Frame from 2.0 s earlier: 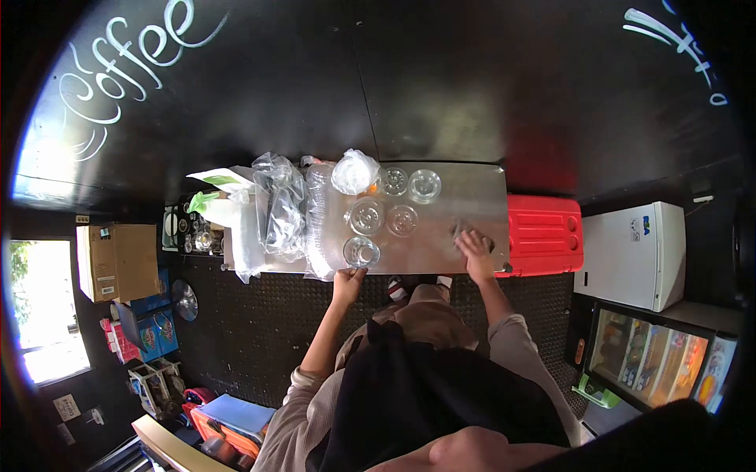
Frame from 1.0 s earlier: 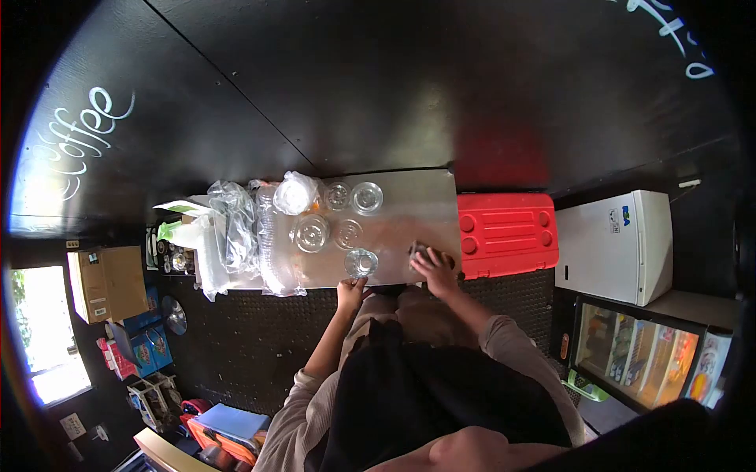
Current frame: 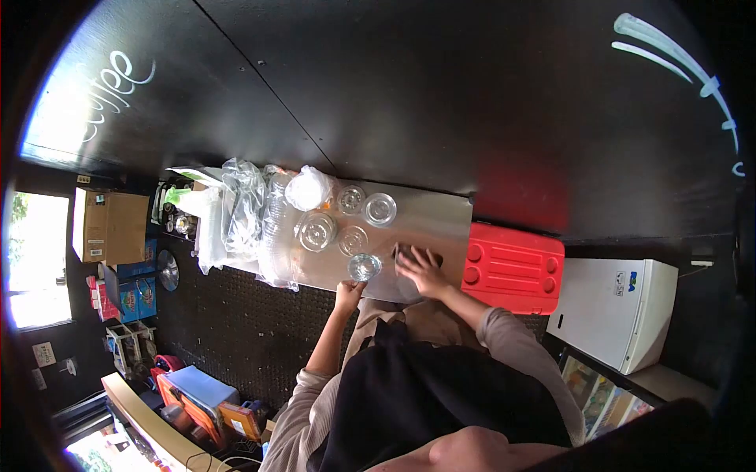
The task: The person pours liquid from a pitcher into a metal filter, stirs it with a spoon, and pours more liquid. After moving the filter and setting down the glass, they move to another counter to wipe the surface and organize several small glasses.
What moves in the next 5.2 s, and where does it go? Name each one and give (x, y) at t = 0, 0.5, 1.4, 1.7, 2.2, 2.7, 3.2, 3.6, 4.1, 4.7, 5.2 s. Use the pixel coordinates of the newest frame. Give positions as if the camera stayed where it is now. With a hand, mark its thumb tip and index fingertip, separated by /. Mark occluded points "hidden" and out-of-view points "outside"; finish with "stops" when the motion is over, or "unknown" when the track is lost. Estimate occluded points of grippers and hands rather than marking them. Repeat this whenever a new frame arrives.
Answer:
dark grey cleaning cloth: (413, 256) (415, 207) (382, 239) (397, 257) (461, 221) (434, 279) (439, 210) (414, 279) (421, 223) (457, 213) (433, 244)
right hand: (416, 270)/(399, 258) (418, 220)/(402, 209) (384, 251)/(367, 243) (404, 269)/(384, 265) (461, 237)/(452, 223) (439, 288)/(426, 283) (428, 222)/(421, 207) (417, 287)/(403, 285) (416, 235)/(405, 224) (455, 225)/(446, 215) (431, 266)/(422, 248)

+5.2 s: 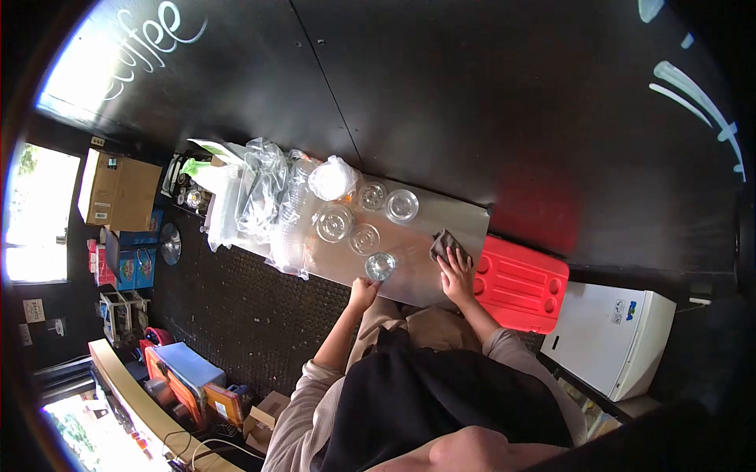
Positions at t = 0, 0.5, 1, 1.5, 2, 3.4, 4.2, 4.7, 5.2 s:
dark grey cleaning cloth: (449, 249) (436, 204) (472, 217) (423, 266) (394, 236) (439, 278) stops
tall clear glass: (379, 268) (380, 269) (378, 267) (377, 270) (365, 287) (412, 250) (457, 231) (461, 228) (463, 228)
left hand: (380, 278)/(373, 288) (380, 278)/(372, 287) (379, 278)/(372, 287) (380, 278)/(374, 290) (365, 297)/(362, 305) (414, 260)/(404, 269) (458, 240)/(450, 243) (456, 247)/(449, 237) (381, 264)/(378, 243)
right hand: (444, 270)/(439, 252) (438, 220)/(426, 206) (468, 234)/(462, 219) (431, 281)/(419, 270) (401, 253)/(388, 244) (451, 291)/(439, 288) stops

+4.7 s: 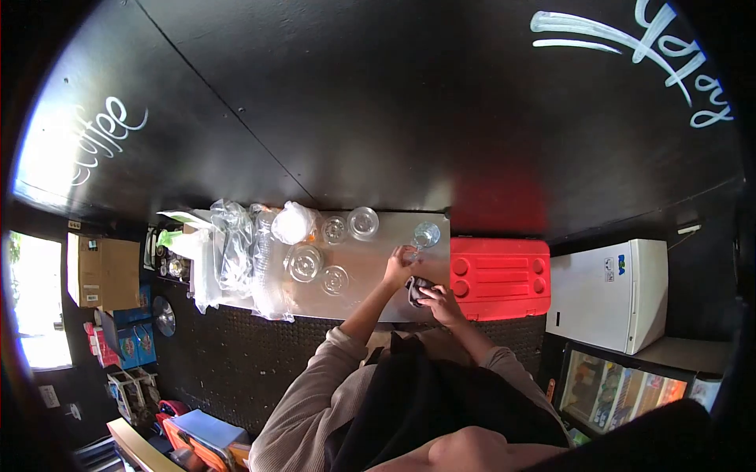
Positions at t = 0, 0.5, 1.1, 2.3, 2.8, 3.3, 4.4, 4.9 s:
dark grey cleaning cloth: (421, 291) (420, 291) (401, 290) (334, 305) (331, 258) (386, 304) (440, 292) (372, 307)
clear round plastic lid: (334, 280) (331, 281) (327, 294) (295, 316) (294, 324) (304, 316) stops
left hand: (421, 257)/(413, 250) (356, 291)/(348, 272) (339, 303)/(337, 290) (294, 300)/(298, 296) (290, 308)/(290, 300) (305, 304)/(306, 292) (303, 303)/(304, 297) (306, 295)/(306, 289)
right hand: (427, 301)/(418, 298) (430, 302)/(418, 299) (405, 304)/(393, 295) (343, 308)/(331, 295) (336, 268)/(329, 256) (390, 313)/(385, 299) (432, 295)/(442, 292) (377, 319)/(376, 308)

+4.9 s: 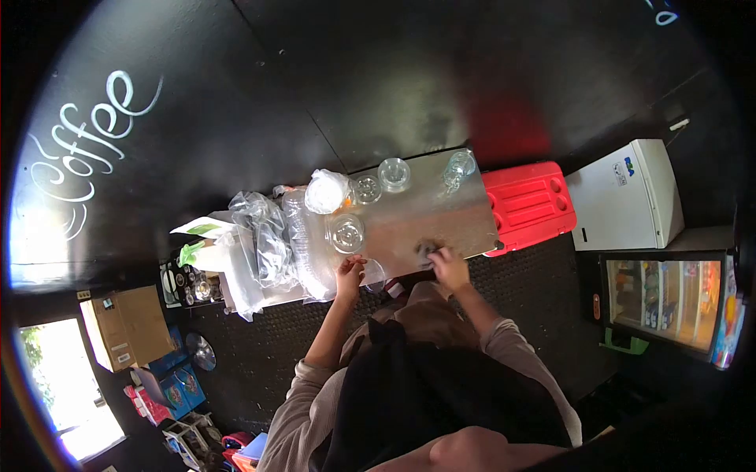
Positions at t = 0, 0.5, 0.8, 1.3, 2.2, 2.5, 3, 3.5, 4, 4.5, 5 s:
dark grey cleaning cloth: (429, 251) (416, 237) (359, 282) (378, 266) (387, 253) (432, 215) (414, 227) stops
clear round plastic lid: (371, 275) (362, 304) (358, 305) (353, 303) (367, 264) (352, 241) (377, 240) (379, 226) (355, 216) (341, 228) (338, 230)
left hand: (360, 259)/(359, 254) (353, 283)/(341, 270) (346, 286)/(326, 272) (346, 284)/(347, 274) (360, 260)/(358, 250) (363, 249)/(362, 238) (390, 256)/(396, 252) (364, 250)/(350, 241) (346, 239)/(346, 241) (341, 238)/(344, 239) (336, 235)/(336, 239)
right hand: (437, 263)/(434, 252) (420, 248)/(419, 236) (372, 285)/(361, 279) (395, 267)/(381, 264) (398, 258)/(386, 255) (435, 229)/(426, 219) (405, 234)/(410, 229) (387, 223)/(382, 216) (365, 209)/(366, 205) (354, 228)/(348, 226) (349, 229)/(341, 225)

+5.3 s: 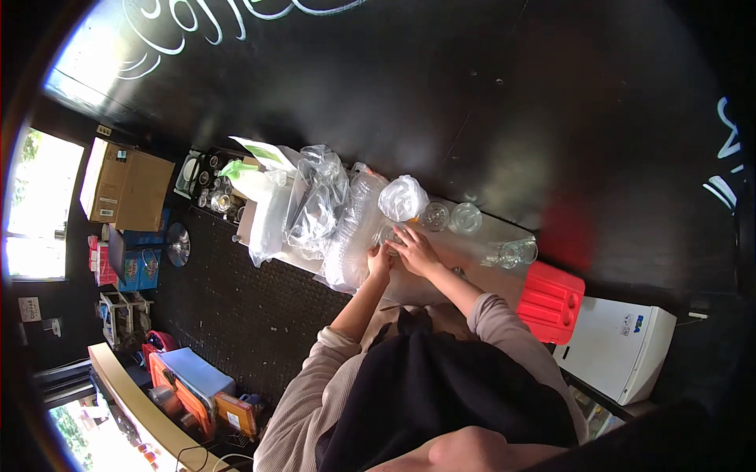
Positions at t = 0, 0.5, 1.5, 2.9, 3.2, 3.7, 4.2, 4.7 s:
clear round plastic lid: (390, 240) (389, 238) (400, 236) (400, 247) (387, 250) (389, 256) (407, 264) (395, 238)
small clear glass: (435, 216) (435, 216) (435, 216) (435, 216) (436, 215) (433, 227) (434, 246) (436, 248)
left hand: (385, 239)/(378, 239) (385, 238)/(383, 241) (389, 244)/(374, 226) (389, 245)/(389, 242) (380, 247)/(381, 244) (382, 250)/(381, 247) (399, 257)/(401, 251) (384, 235)/(378, 231)
right hand: (401, 249)/(388, 237) (402, 242)/(392, 227) (432, 258)/(427, 245) (430, 237)/(427, 232) (443, 232)/(442, 216) (434, 236)/(434, 232) (436, 253)/(438, 249) (442, 249)/(442, 243)

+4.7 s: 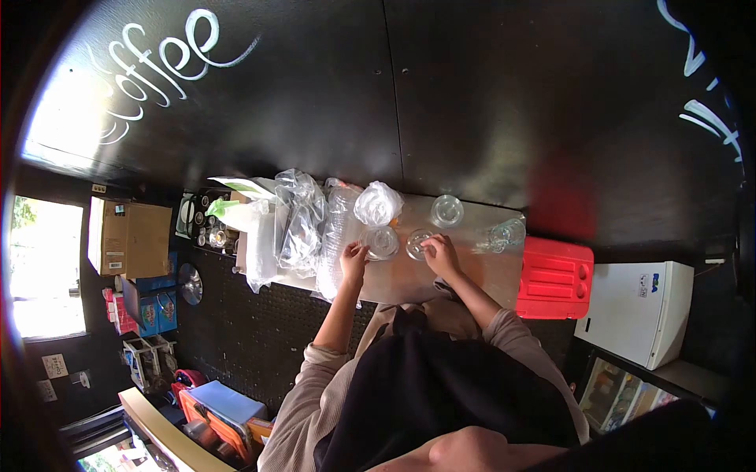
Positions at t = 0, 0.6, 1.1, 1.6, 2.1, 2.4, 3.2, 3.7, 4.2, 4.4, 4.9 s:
small clear glass: (421, 245) (422, 243) (422, 243) (422, 243) (422, 243) (422, 243) (420, 249) (423, 241) (445, 211) stops
left hand: (366, 243)/(361, 240) (377, 246)/(368, 245) (376, 247)/(362, 243) (372, 244)/(363, 245) (367, 245)/(364, 247) (369, 245)/(359, 249) (376, 271)/(364, 271) (396, 274)/(399, 274) (400, 270)/(404, 270) stops
right hand: (425, 246)/(423, 240) (396, 244)/(394, 228) (390, 238)/(391, 228) (388, 233)/(390, 225) (385, 236)/(388, 227) (385, 235)/(388, 226) (416, 259)/(418, 232) (418, 249)/(428, 223) (438, 217)/(448, 194) (430, 221)/(439, 197) (438, 219)/(437, 200)

